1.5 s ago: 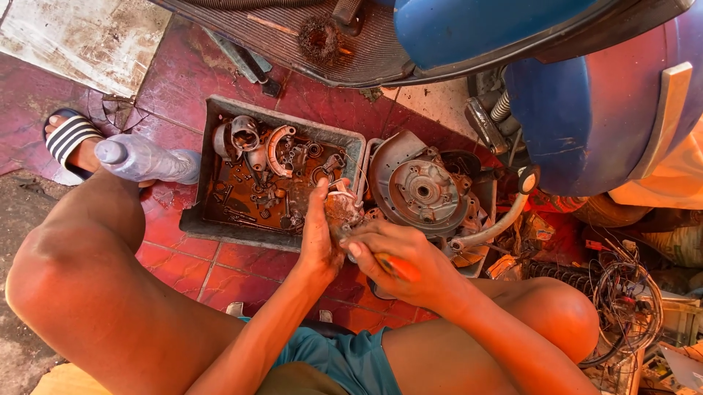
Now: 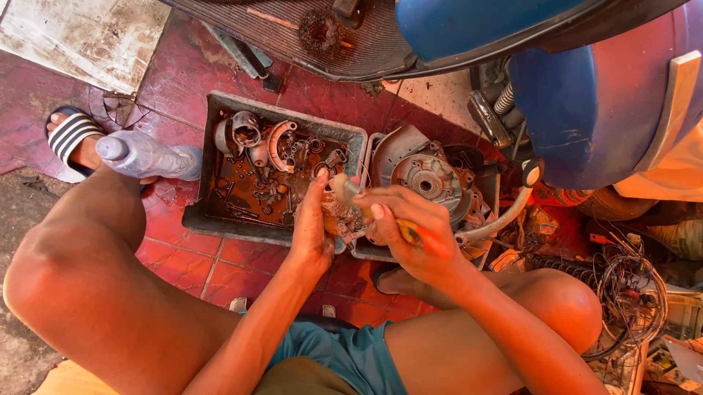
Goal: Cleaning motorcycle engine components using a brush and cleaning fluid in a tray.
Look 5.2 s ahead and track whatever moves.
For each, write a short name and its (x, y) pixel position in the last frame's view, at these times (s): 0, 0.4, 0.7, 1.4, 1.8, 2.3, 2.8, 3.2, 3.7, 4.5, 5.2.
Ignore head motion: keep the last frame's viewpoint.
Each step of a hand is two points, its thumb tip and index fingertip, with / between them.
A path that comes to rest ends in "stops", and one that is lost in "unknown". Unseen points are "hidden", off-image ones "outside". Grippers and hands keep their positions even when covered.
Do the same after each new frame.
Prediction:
paintbrush with yellow and orange handle: (384, 215) (377, 232) (374, 240) (384, 226) (386, 226) (391, 221) (392, 219) (393, 208) (395, 205) (375, 225) (376, 226)
small silver metal engine part: (342, 215) (339, 210) (336, 211) (338, 216) (338, 219) (341, 218) (343, 207) (347, 208) (351, 209) (345, 195) (346, 196)
left hand: (321, 175)/(334, 180) (322, 175)/(340, 184) (319, 179)/(330, 190) (321, 168)/(325, 181) (325, 184)/(324, 195) (319, 187)/(318, 187) (321, 190)/(330, 188) (333, 189)/(339, 210) (335, 184)/(340, 209) (326, 184)/(333, 184) (318, 185)/(315, 185)
right hand: (379, 206)/(361, 202) (361, 217)/(348, 226) (356, 228)/(344, 239) (366, 214)/(349, 221) (370, 210)/(357, 224) (378, 201)/(359, 218) (379, 200)/(360, 205) (379, 190)/(361, 193) (383, 186)/(367, 190) (357, 214)/(349, 226) (357, 217)/(354, 229)

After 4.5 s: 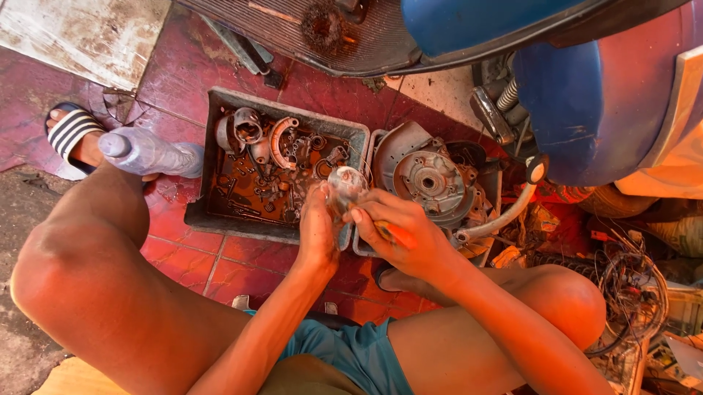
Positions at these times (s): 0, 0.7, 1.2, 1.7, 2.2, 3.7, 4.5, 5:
paintbrush with yellow and orange handle: (377, 222) (378, 223) (387, 219) (388, 230) (391, 222) (382, 236) (382, 243) (388, 224)
small silver metal engine part: (346, 192) (347, 193) (345, 194) (341, 196) (345, 197) (329, 187) (326, 188) (320, 188)
left hand: (326, 181)/(333, 181) (318, 182)/(315, 182) (320, 183)/(331, 183) (325, 182)/(325, 191) (330, 184)/(317, 182) (302, 180)/(322, 181) (294, 177)/(311, 177) (290, 175)/(309, 178)
right hand: (358, 211)/(350, 222) (358, 213)/(356, 226) (371, 207)/(367, 229) (371, 222)/(366, 218) (376, 213)/(367, 208) (367, 226)/(359, 216) (365, 231)/(355, 228) (378, 211)/(367, 217)

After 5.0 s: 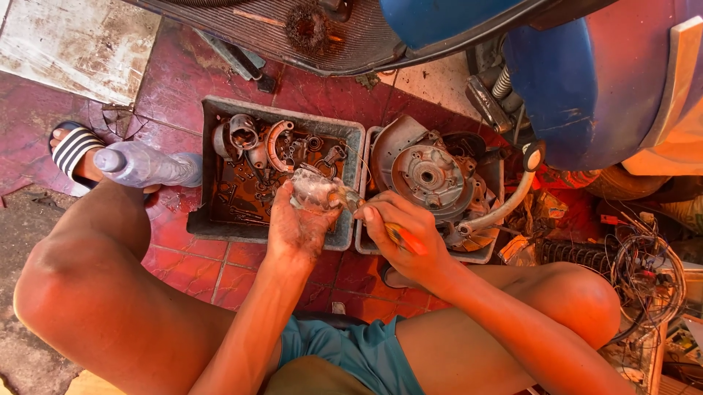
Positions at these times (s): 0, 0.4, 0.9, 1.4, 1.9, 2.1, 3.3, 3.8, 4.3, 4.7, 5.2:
paintbrush with yellow and orange handle: (380, 222) (384, 222) (379, 229) (405, 199) (397, 219) (401, 215) (375, 227) (367, 236) (392, 219) (392, 214) (385, 227)
small silver metal engine part: (316, 190) (314, 191) (314, 188) (343, 201) (336, 205) (339, 205) (351, 201) (348, 205) (351, 199) (347, 206) (350, 210)
left hand: (285, 179)/(305, 181) (283, 180)/(303, 182) (279, 181)/(301, 183) (330, 186)/(331, 179) (312, 189)/(314, 183) (315, 189)/(315, 183) (315, 182)/(329, 181) (315, 181)/(334, 198) (325, 191)/(342, 184) (330, 193)/(335, 182) (335, 189)/(334, 186)
right hand: (369, 209)/(358, 216) (370, 206)/(358, 211) (361, 217)/(352, 224) (391, 183)/(377, 203) (378, 201)/(375, 228) (382, 199)/(377, 223) (358, 217)/(353, 232) (352, 231)/(352, 244) (377, 203)/(368, 217) (380, 195)/(368, 205) (363, 211)/(364, 235)

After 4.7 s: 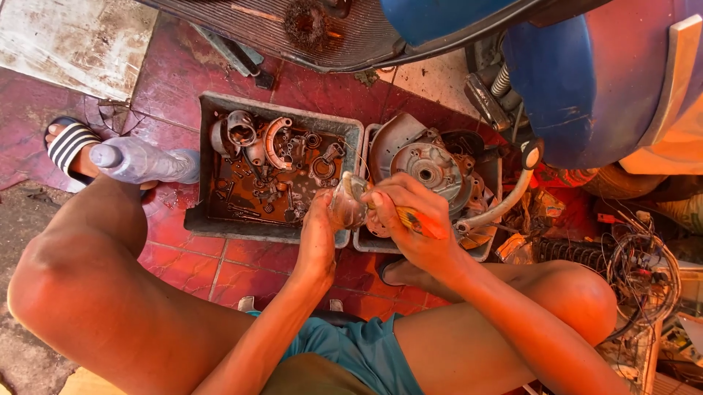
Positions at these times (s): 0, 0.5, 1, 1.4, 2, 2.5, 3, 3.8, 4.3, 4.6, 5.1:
paintbrush with yellow and orange handle: (393, 210) (386, 222) (388, 215) (394, 211) (381, 233) (405, 217) (388, 246) (395, 242) (411, 220) (417, 216) (413, 211)
small silver metal engine part: (347, 202) (350, 206) (349, 203) (349, 202) (343, 198) (338, 199) (335, 206) (333, 211) (351, 214) stops
left hand: (330, 188)/(335, 178) (335, 185)/(334, 181) (322, 191)/(336, 186) (314, 188)/(336, 180) (319, 189)/(331, 184) (318, 185)/(328, 180) (313, 187)/(316, 193) (313, 185)/(327, 194) (341, 184)/(335, 187) (340, 187)/(344, 185) (330, 190)/(348, 194)
right hand: (381, 190)/(369, 200) (364, 207)/(364, 230) (370, 196)/(362, 212) (378, 192)/(370, 211) (363, 219)/(359, 232) (389, 196)/(376, 210) (370, 231)/(366, 246) (373, 232)/(368, 233) (400, 199)/(383, 220) (406, 192)/(388, 206) (401, 184)/(386, 205)

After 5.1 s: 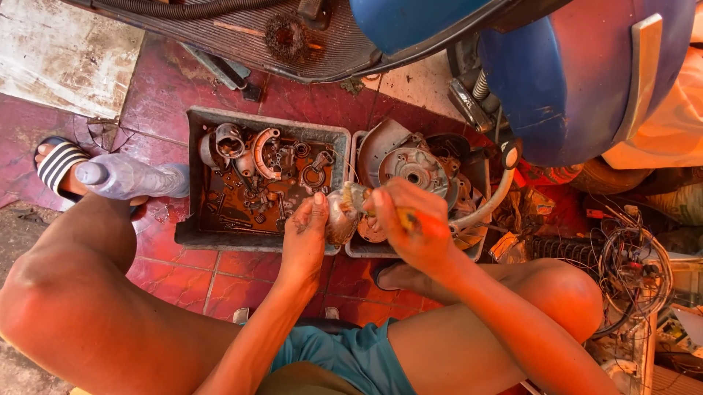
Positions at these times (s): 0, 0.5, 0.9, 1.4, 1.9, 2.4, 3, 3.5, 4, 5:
paintbrush with yellow and orange handle: (394, 213) (410, 197) (406, 191) (398, 198) (398, 200) (380, 212) (374, 221) (374, 231) (373, 251) (381, 240)
small silver metal engine part: (342, 217) (341, 220) (351, 228) (351, 228) (352, 224) (348, 225) (342, 215) (335, 206) (318, 203) (313, 200)
left hand: (318, 197)/(336, 200) (318, 196)/(338, 206) (331, 204)/(350, 205) (332, 205)/(356, 212) (334, 206)/(357, 209) (332, 212)/(336, 207) (319, 210)/(328, 202) (309, 199)/(313, 196) (291, 201)/(307, 200) (291, 203)/(307, 195)
right hand: (380, 187)/(368, 209) (395, 174)/(378, 195) (404, 166)/(381, 190) (388, 173)/(371, 194) (382, 178)/(365, 196) (362, 193)/(360, 220) (352, 206)/(357, 232) (353, 220)/(362, 243) (353, 239)/(349, 241) (359, 231)/(347, 224)

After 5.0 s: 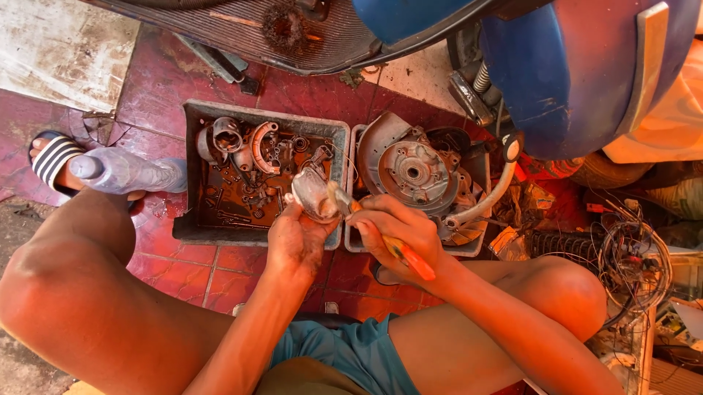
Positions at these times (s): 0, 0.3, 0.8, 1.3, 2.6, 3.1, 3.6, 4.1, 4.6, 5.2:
paintbrush with yellow and orange handle: (383, 235) (380, 238) (382, 213) (389, 210) (375, 204) (385, 222) (399, 199) (393, 222) (367, 206) (379, 190)
small silver metal engine part: (314, 195) (323, 203) (323, 206) (323, 213) (339, 202) (336, 204) (310, 229) (312, 210) (308, 204) (313, 201)
left hand: (293, 198)/(308, 190) (304, 206)/(318, 201) (299, 202)/(314, 196) (300, 201)/(315, 200) (313, 195)/(328, 194) (305, 201)/(313, 192) (295, 198)/(312, 221) (301, 176)/(301, 220) (290, 173)/(292, 209) (295, 173)/(299, 210)
right hand: (361, 225)/(349, 219) (354, 227)/(345, 235) (363, 197)/(352, 217) (369, 192)/(358, 214) (356, 190)/(363, 216) (359, 210)/(357, 227) (428, 163)/(368, 185) (366, 212)/(349, 203) (341, 198)/(322, 190) (351, 172)/(334, 172)

